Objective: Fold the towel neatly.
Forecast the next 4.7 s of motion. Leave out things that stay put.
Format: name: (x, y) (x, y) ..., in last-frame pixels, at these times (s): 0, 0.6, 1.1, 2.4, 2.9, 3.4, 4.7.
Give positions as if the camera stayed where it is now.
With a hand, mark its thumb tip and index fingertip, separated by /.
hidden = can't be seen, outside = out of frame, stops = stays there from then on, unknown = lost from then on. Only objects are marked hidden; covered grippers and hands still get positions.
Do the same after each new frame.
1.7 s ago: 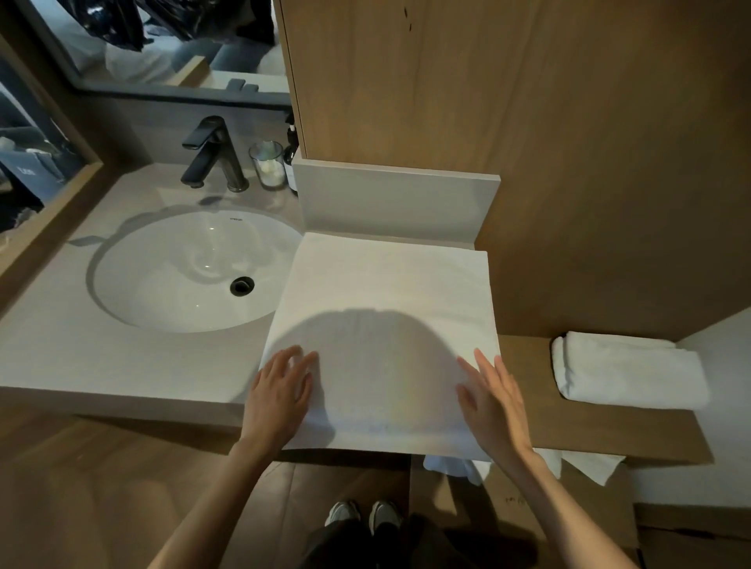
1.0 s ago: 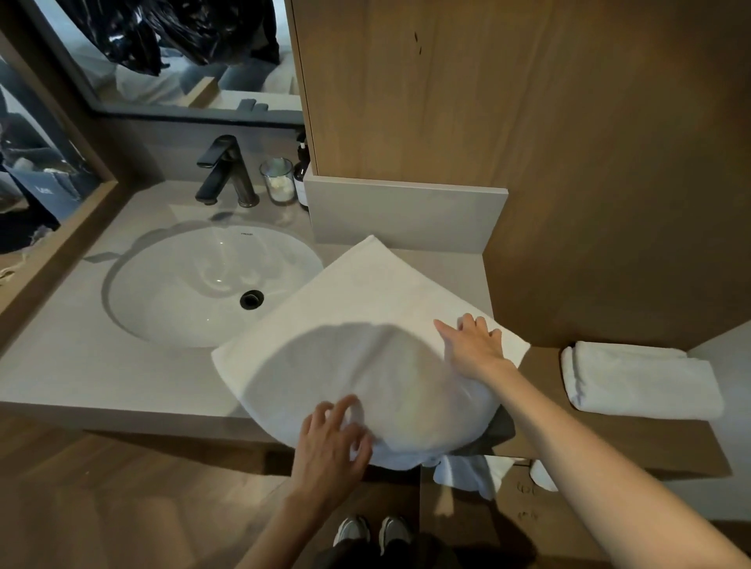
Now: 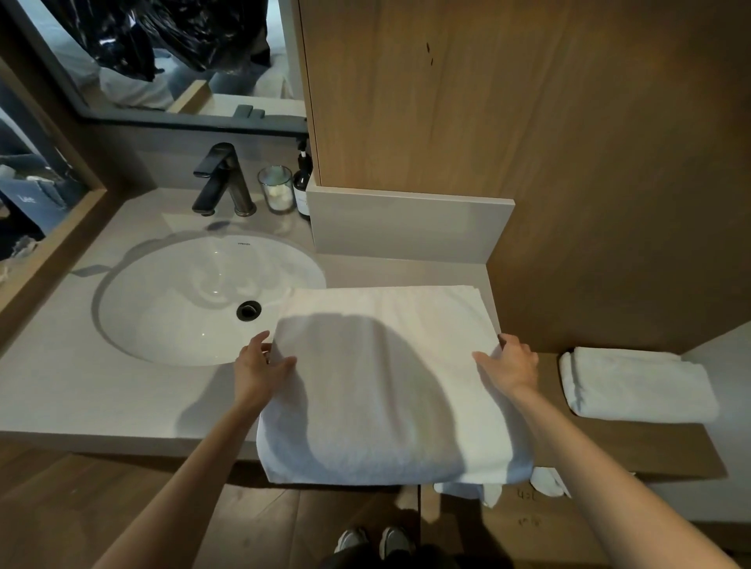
white towel (first): (387, 378) (389, 382) (388, 398) (393, 362) (394, 361) (396, 368) (395, 369)
left hand: (295, 358)/(267, 333) (282, 349)/(276, 324) (270, 355)/(272, 341) (264, 375)/(266, 371) (277, 363)/(281, 367) (273, 355)/(277, 366) (346, 408)/(338, 367)
right hand: (476, 352)/(501, 338) (496, 348)/(513, 335) (505, 358)/(508, 339) (511, 388)/(517, 379) (490, 375)/(510, 363) (513, 388)/(516, 395) (438, 415)/(443, 371)

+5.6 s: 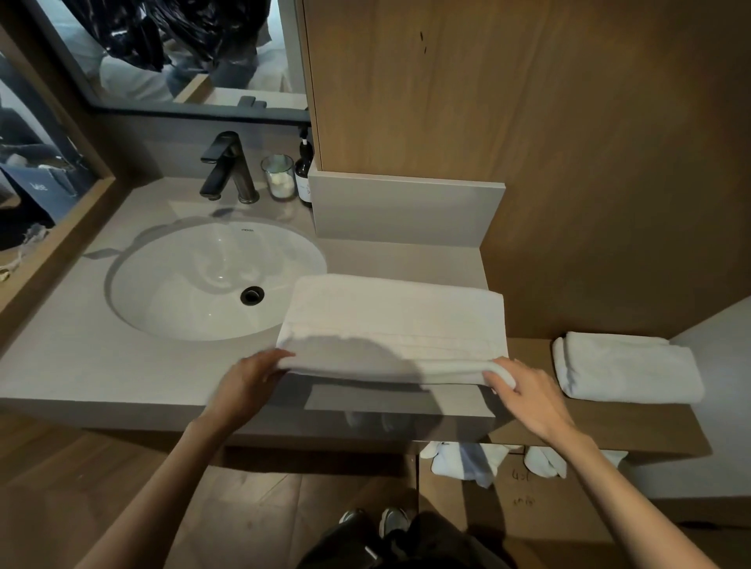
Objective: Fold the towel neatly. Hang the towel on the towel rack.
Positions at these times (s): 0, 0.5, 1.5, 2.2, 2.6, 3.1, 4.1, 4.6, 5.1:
white towel (first): (395, 332) (396, 318) (393, 319) (393, 321) (393, 321) (393, 326) (613, 292) outside hidden
left hand: (287, 374)/(295, 358) (288, 290)/(280, 293) (292, 284)/(281, 286) (388, 315)/(385, 290) (335, 309)/(324, 284) (308, 306)/(300, 287) (736, 167)/outside unknown
right hand: (485, 372)/(476, 365) (497, 301)/(504, 309) (491, 313)/(503, 305) (404, 324)/(408, 305) (450, 315)/(464, 290) (461, 327)/(466, 305) (715, 219)/outside unknown

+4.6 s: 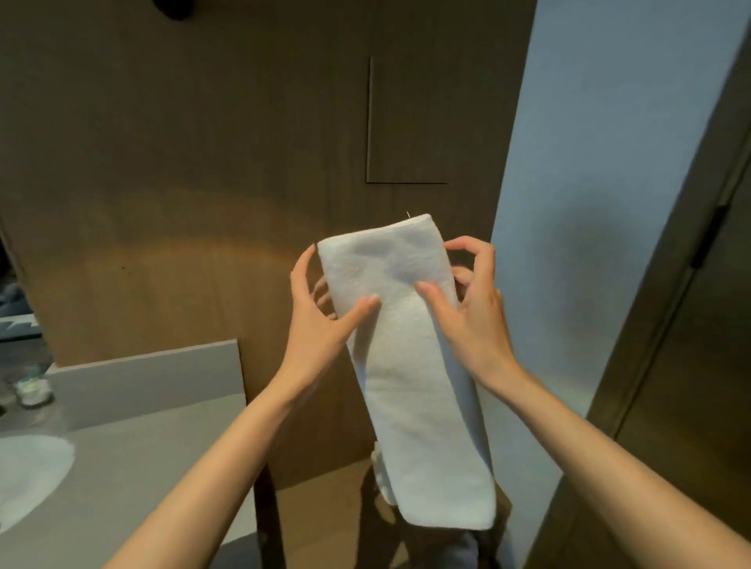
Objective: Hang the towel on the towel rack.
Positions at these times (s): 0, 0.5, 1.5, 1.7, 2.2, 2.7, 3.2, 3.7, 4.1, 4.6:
white towel (first): (411, 370) (530, 260) outside outside outside outside outside outside outside outside
left hand: (381, 299)/(328, 247) (516, 173)/(505, 172) outside outside outside outside outside outside (590, 9)/outside (617, 11)/outside
right hand: (410, 278)/(446, 240) (590, 110)/(631, 66) outside outside outside outside outside outside outside outside

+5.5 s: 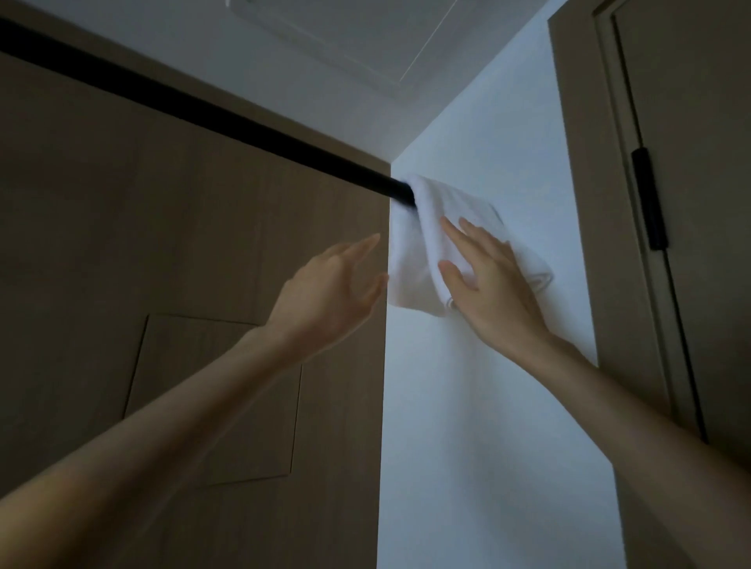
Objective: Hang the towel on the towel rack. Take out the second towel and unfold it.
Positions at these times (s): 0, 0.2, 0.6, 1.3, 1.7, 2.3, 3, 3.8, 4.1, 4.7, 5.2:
left hand: (388, 272)/(376, 225) (344, 315)/(343, 255) (189, 552)/(211, 448) unknown
right hand: (444, 258)/(445, 216) (415, 318)/(410, 263) (292, 568)/(296, 470) unknown

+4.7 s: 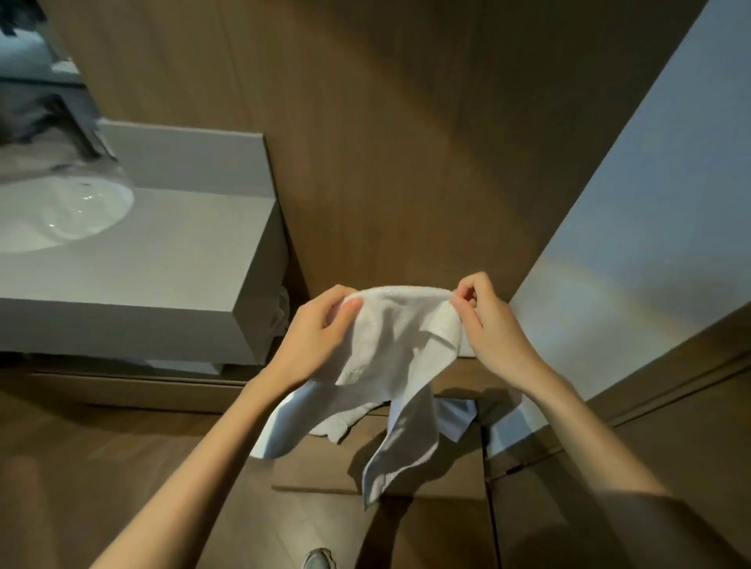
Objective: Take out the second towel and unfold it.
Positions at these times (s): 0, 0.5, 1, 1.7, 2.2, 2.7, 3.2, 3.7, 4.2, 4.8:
white towel (second): (381, 370) (346, 396) (156, 415) (28, 316) (106, 249) (116, 213) (136, 238) (161, 252) (160, 225) (172, 227)
left hand: (359, 297)/(368, 305) (293, 296)/(275, 290) (134, 282)/(141, 286) (5, 184)/(22, 192) (36, 133)/(47, 147) (60, 109)/(63, 118) (134, 218)/(148, 199) (157, 230)/(162, 217) (175, 220)/(177, 220) (203, 224)/(201, 218)
right hand: (453, 292)/(455, 300) (355, 261)/(356, 270) (148, 240)/(153, 247) (153, 269)/(147, 257) (233, 216)/(228, 220) (208, 129)/(222, 144) (170, 210)/(185, 204) (240, 227)/(239, 219) (227, 164)/(232, 166) (193, 231)/(214, 226)

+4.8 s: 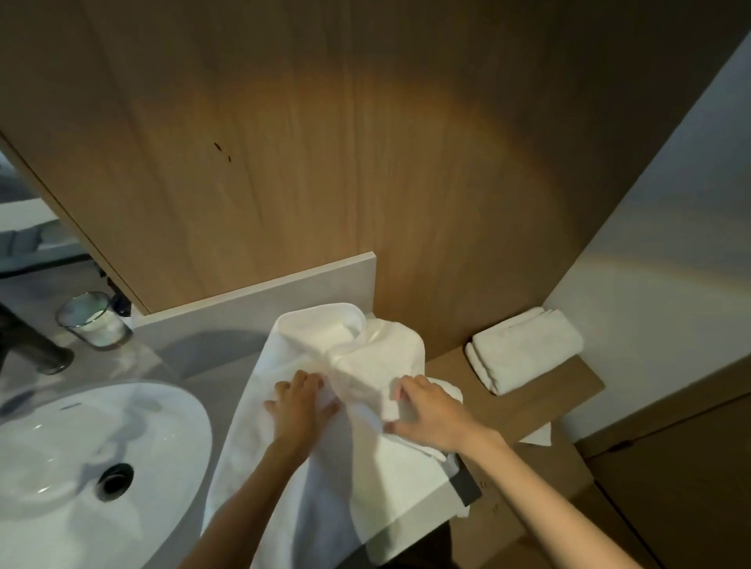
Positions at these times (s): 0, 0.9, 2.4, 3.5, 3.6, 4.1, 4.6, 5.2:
white towel (second): (334, 428) (343, 426) (356, 428) (429, 276) (437, 260) (408, 172) (375, 270) (421, 460)
left hand: (340, 394)/(319, 384) (294, 330)/(297, 337) (349, 330)/(342, 329) (328, 265)/(310, 267) (298, 259)/(301, 264) outside (117, 62)/(102, 18) (103, 325)/(74, 367)
right hand: (384, 423)/(395, 400) (413, 301)/(418, 328) (336, 323)/(333, 319) (539, 50)/(520, 43) (580, 25)/(561, 19) outside (632, 99)/(616, 99) (643, 242)/(616, 235)

